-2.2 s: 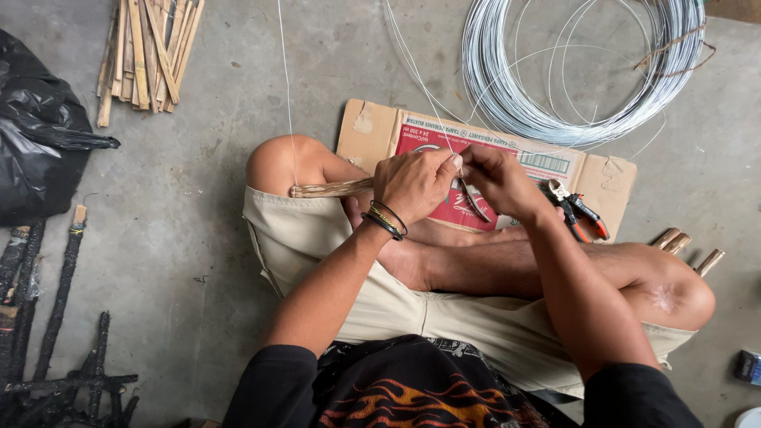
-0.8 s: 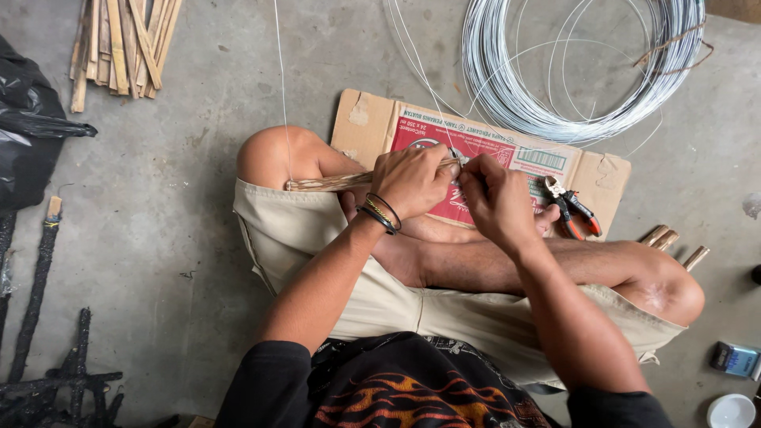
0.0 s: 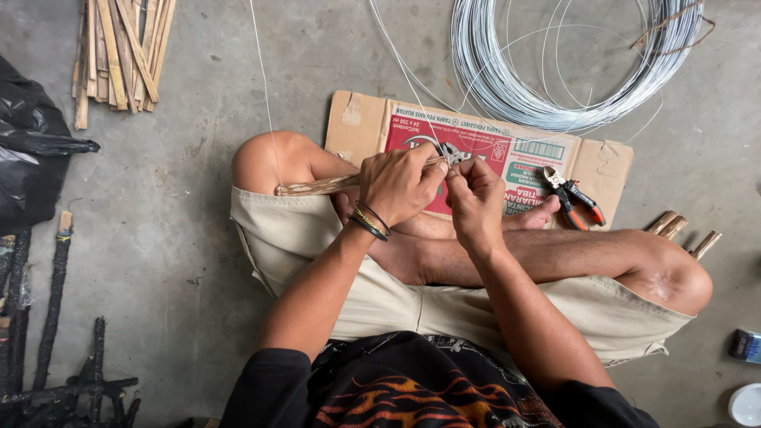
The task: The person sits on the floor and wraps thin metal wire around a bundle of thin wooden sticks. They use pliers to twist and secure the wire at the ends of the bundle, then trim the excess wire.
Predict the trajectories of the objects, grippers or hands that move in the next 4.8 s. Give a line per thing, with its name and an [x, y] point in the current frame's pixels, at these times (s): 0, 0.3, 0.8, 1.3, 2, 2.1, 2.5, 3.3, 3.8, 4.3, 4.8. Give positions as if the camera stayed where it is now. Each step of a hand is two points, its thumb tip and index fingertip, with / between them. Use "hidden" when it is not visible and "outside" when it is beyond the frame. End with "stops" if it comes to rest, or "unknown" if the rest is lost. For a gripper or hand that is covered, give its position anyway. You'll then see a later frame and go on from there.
grey metal pliers: [458, 165] [458, 165] [458, 165] [458, 165] [481, 202] [485, 216] [469, 212] [463, 216] [461, 213] [451, 200] [470, 188]
left hand: [443, 162]/[431, 168] [445, 165]/[432, 167] [440, 165]/[429, 166] [448, 164]/[436, 165] [448, 172]/[436, 170] [450, 173]/[437, 172] [448, 174]/[434, 173] [444, 177]/[431, 176] [444, 182]/[431, 183] [437, 189]/[421, 178] [436, 173]/[434, 164]
right hand: [452, 171]/[452, 180] [453, 173]/[451, 180] [445, 168]/[449, 180] [454, 175]/[469, 162] [463, 196]/[456, 193] [460, 218]/[460, 200] [452, 224]/[460, 205] [452, 227]/[466, 226] [455, 220]/[464, 218] [456, 204]/[457, 197] [474, 194]/[477, 183]

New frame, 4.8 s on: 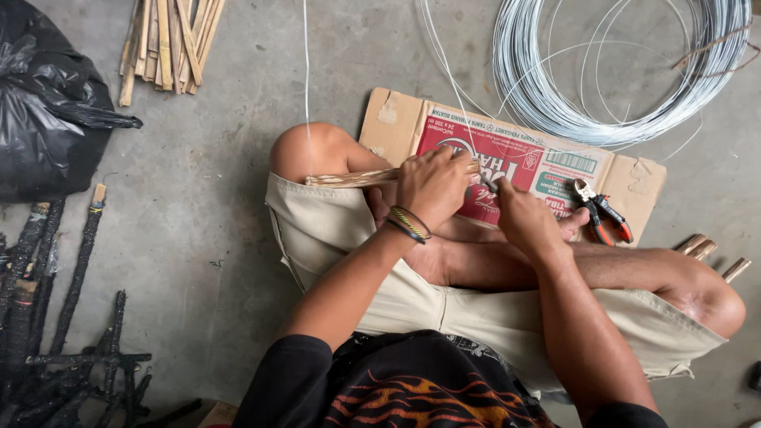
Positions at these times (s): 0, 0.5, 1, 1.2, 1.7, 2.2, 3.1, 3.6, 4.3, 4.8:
bundle of thin wooden sticks: [394, 175] [356, 169] [379, 176] [382, 175] [371, 187] [378, 189] [392, 179] [379, 182] [365, 183] [368, 186]
grey metal pliers: [498, 193] [503, 173] [497, 169] [480, 175] stops
thin metal wire strand: [452, 83] [406, 74] [445, 76] [460, 71] hidden hidden [441, 80] [438, 92] [424, 90] [426, 91]
left hand: [464, 175]/[463, 166] [401, 171]/[405, 143] [376, 188]/[362, 170] [383, 187]/[366, 171] [369, 195]/[354, 176] [386, 201]/[367, 180] [411, 193]/[410, 161] [391, 194]/[396, 168] [397, 194]/[402, 172] [409, 194]/[405, 172]
right hand: [499, 200]/[502, 189] [500, 188]/[517, 164] [497, 186]/[514, 164] [503, 147]/[503, 142] unknown

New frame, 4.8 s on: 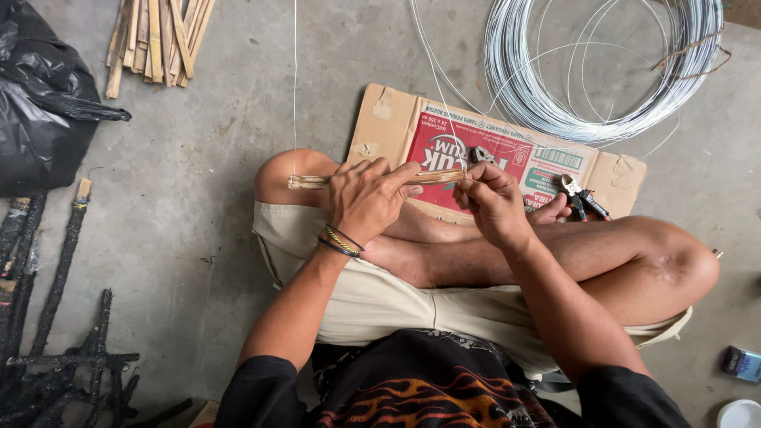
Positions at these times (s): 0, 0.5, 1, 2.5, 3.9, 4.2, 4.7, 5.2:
bundle of thin wooden sticks: [379, 180] [381, 179] [379, 179] [377, 176] [360, 174] [351, 178] [347, 178] [343, 177]
thin metal wire strand: [438, 86] [440, 91] [440, 89] [441, 89] [432, 85] [427, 87] [424, 84] [421, 84]
left hand: [420, 188]/[417, 166] [418, 185]/[421, 162] [412, 186]/[420, 164] [418, 182]/[417, 160] [405, 176]/[397, 151] [393, 182]/[392, 160] [407, 191]/[398, 164] [413, 184]/[405, 161]
right hand: [466, 180]/[465, 184] [471, 186]/[473, 193] [457, 197]/[473, 192] [466, 198]/[472, 207] [465, 203]/[474, 210] [453, 184]/[460, 191] [441, 165]/[450, 170] [435, 173]/[444, 179]

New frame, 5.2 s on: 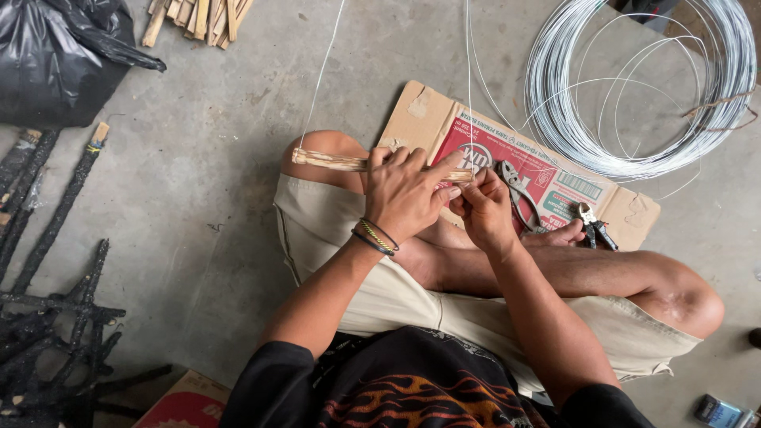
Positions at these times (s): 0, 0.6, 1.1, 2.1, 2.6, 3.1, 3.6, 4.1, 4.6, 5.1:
left hand: [454, 185]/[449, 162] [468, 181]/[453, 168] [476, 176]/[456, 160] [475, 173]/[458, 165] [469, 174]/[451, 162] [469, 177]/[449, 169] [485, 177]/[470, 167] [486, 157]/[469, 173] [490, 154]/[473, 171] [482, 159]/[457, 175]
right hand: [466, 179]/[474, 186] [468, 181]/[475, 188] [469, 187]/[476, 195] [470, 198]/[479, 206] [465, 195]/[473, 202] [465, 194]/[474, 203] [468, 197]/[477, 205] [470, 196]/[478, 205] [493, 190]/[500, 173] [473, 187]/[472, 187]

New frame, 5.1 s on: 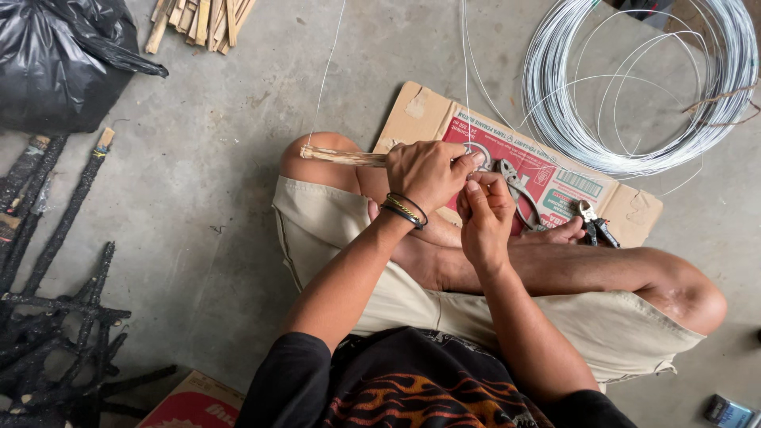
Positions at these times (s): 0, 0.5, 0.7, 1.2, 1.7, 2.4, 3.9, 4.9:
left hand: [481, 154]/[456, 171] [463, 164]/[459, 163] [456, 170]/[461, 163] [468, 167]/[458, 165] [467, 152]/[451, 164] [467, 154]/[449, 166] [464, 161]/[449, 164] [472, 171]/[468, 163]
right hand: [472, 183]/[472, 182] [475, 179]/[471, 179] [475, 177]/[471, 178] [475, 177]/[467, 172] [471, 184]/[466, 171] [471, 156]/[474, 150] [463, 177]/[461, 183] [485, 165]/[484, 161]

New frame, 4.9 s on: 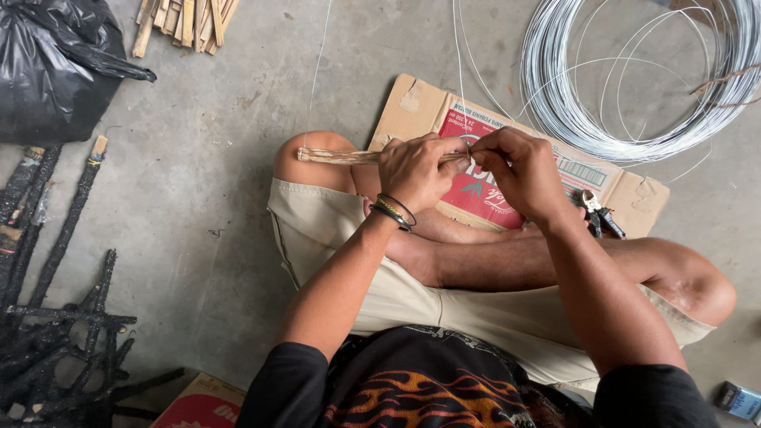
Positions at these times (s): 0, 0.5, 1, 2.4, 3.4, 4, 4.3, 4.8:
left hand: [467, 162]/[463, 154] [465, 163]/[461, 154] [466, 160]/[460, 153] [467, 164]/[437, 138] [467, 167]/[439, 143] [456, 169]/[430, 143] [462, 176]/[434, 140] [464, 178]/[435, 144]
right hand: [481, 156]/[479, 151] [473, 163]/[472, 157] [471, 161]/[471, 156] [458, 148]/[453, 148] [466, 157]/[467, 157] [466, 149]/[464, 153] [475, 157]/[462, 156] [469, 166]/[466, 165]

